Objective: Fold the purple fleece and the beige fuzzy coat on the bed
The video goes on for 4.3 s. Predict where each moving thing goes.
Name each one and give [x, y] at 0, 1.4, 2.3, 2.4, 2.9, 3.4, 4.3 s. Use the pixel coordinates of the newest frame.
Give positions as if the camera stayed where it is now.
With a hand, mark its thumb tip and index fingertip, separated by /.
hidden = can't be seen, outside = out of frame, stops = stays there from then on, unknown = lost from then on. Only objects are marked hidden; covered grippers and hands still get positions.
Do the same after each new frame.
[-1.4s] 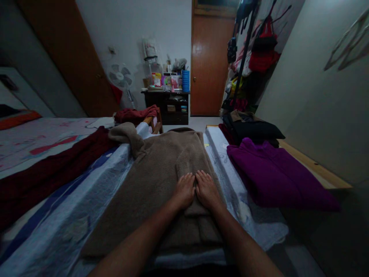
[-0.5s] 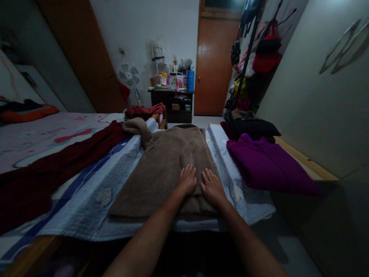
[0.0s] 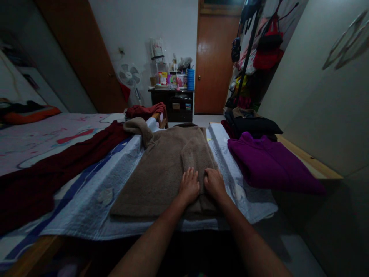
right hand: [207, 177]/[204, 170] [205, 181]/[205, 170] [201, 167]/[202, 158] stops

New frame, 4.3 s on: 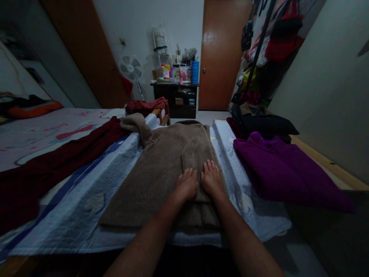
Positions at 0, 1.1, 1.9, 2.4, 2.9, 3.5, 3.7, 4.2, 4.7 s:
left hand: [197, 181]/[196, 171] [196, 160]/[196, 152] [197, 171]/[195, 161] [198, 180]/[196, 169] unknown

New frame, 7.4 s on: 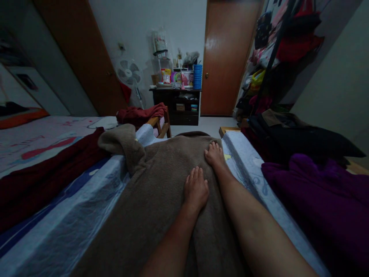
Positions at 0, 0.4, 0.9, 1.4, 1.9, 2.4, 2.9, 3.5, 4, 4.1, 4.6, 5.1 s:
beige fuzzy coat: [172, 199] [172, 199] [172, 199] [172, 199] [172, 199] [172, 199] [172, 199] [172, 199] [172, 199] [172, 199] [176, 215] [177, 213]
left hand: [205, 181]/[202, 169] [203, 180]/[201, 169] [203, 181]/[199, 169] [204, 193]/[200, 176] [208, 225]/[202, 200] [208, 246]/[206, 217] [202, 243]/[205, 221] [182, 232]/[177, 207] [186, 227]/[187, 206] [168, 202]/[167, 187] [148, 171]/[142, 159] [163, 183]/[167, 172]
right hand: [206, 150]/[210, 145] [205, 159]/[208, 152] [207, 170]/[213, 162] [212, 189]/[218, 176] [213, 213]/[213, 193] [212, 246]/[212, 217] [212, 267]/[210, 233] [190, 195]/[191, 180] stops

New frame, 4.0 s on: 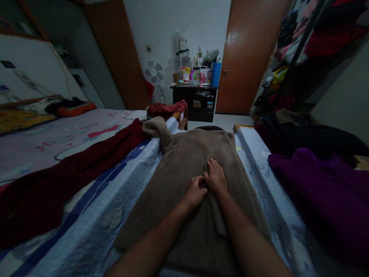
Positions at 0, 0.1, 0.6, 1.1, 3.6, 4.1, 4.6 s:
beige fuzzy coat: [193, 188] [193, 188] [193, 187] [194, 185] [200, 190] stops
left hand: [203, 189]/[204, 177] [190, 172]/[190, 163] [176, 151]/[171, 142] [186, 161]/[189, 154] [172, 174]/[168, 166] stops
right hand: [206, 172]/[208, 162] [206, 172]/[208, 162] [206, 172]/[208, 162] [206, 172]/[208, 162] [231, 157]/[244, 154] [232, 150]/[234, 149] [237, 153]/[248, 144]

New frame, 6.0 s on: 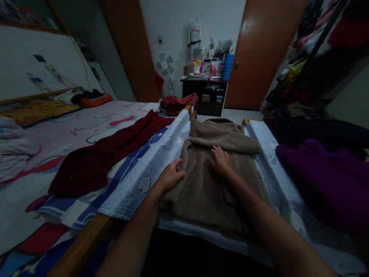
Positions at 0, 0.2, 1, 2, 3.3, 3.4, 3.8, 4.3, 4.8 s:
beige fuzzy coat: [212, 169] [212, 170] [218, 173] [223, 171] [226, 168] [227, 168] [229, 169] stops
left hand: [184, 173]/[183, 159] [181, 173]/[180, 161] [194, 175]/[192, 162] [213, 192]/[214, 176] [214, 192]/[214, 175] [213, 192]/[215, 175] [214, 190]/[215, 176] stops
right hand: [211, 159]/[210, 150] [190, 178]/[189, 165] [183, 220]/[183, 200] [227, 197]/[220, 190] [234, 182]/[230, 176] [233, 182]/[230, 174] [227, 184]/[219, 178] [246, 147]/[247, 145] [245, 146]/[246, 144]

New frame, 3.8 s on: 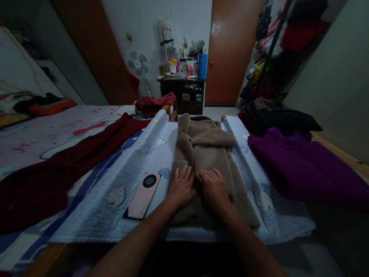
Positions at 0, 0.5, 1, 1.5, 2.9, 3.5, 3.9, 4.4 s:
left hand: [195, 188]/[196, 174] [193, 188]/[197, 174] [194, 188]/[197, 175] [200, 182]/[196, 172] [203, 174]/[200, 163] [205, 198]/[205, 185] [203, 200]/[205, 192] [207, 222]/[207, 190]
right hand: [205, 179]/[197, 175] [220, 141]/[221, 139] [218, 141]/[219, 139] [205, 182]/[208, 186] [228, 161]/[225, 160] [210, 174]/[209, 182] [202, 178]/[199, 166] [212, 198]/[205, 172]

